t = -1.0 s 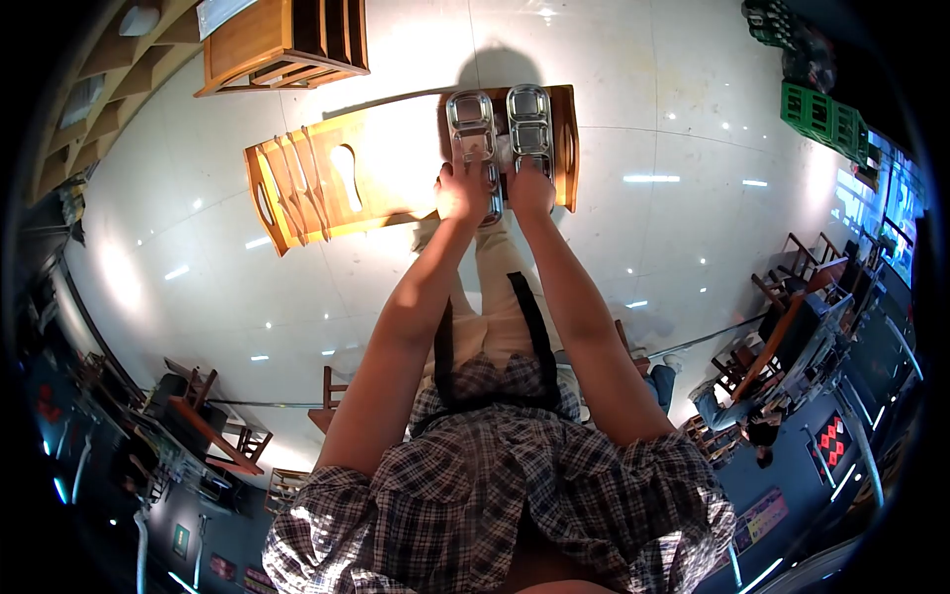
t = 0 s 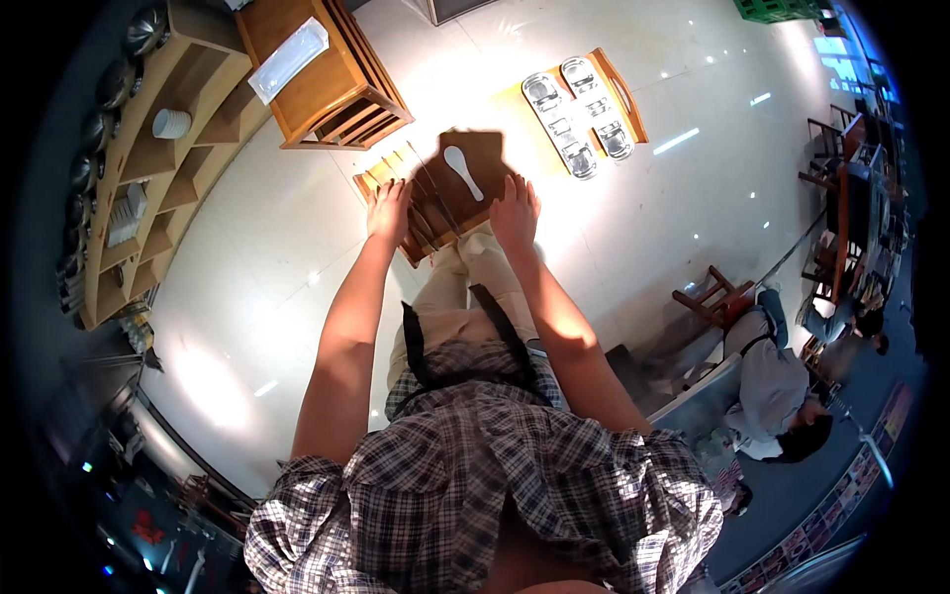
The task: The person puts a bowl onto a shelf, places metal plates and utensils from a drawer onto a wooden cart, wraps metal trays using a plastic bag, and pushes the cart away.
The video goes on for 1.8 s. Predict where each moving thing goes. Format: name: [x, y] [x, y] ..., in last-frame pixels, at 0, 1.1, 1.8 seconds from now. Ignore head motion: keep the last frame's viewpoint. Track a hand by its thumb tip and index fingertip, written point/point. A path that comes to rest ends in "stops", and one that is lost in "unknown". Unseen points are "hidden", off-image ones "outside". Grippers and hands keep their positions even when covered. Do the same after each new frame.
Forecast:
wooden serving cart: [502, 153] [482, 166] [397, 213]
left hand: [400, 207]/[409, 183] [370, 221]/[370, 221] [305, 267]/[305, 263]
right hand: [498, 200]/[511, 175] [389, 246]/[390, 245] [319, 290]/[320, 286]

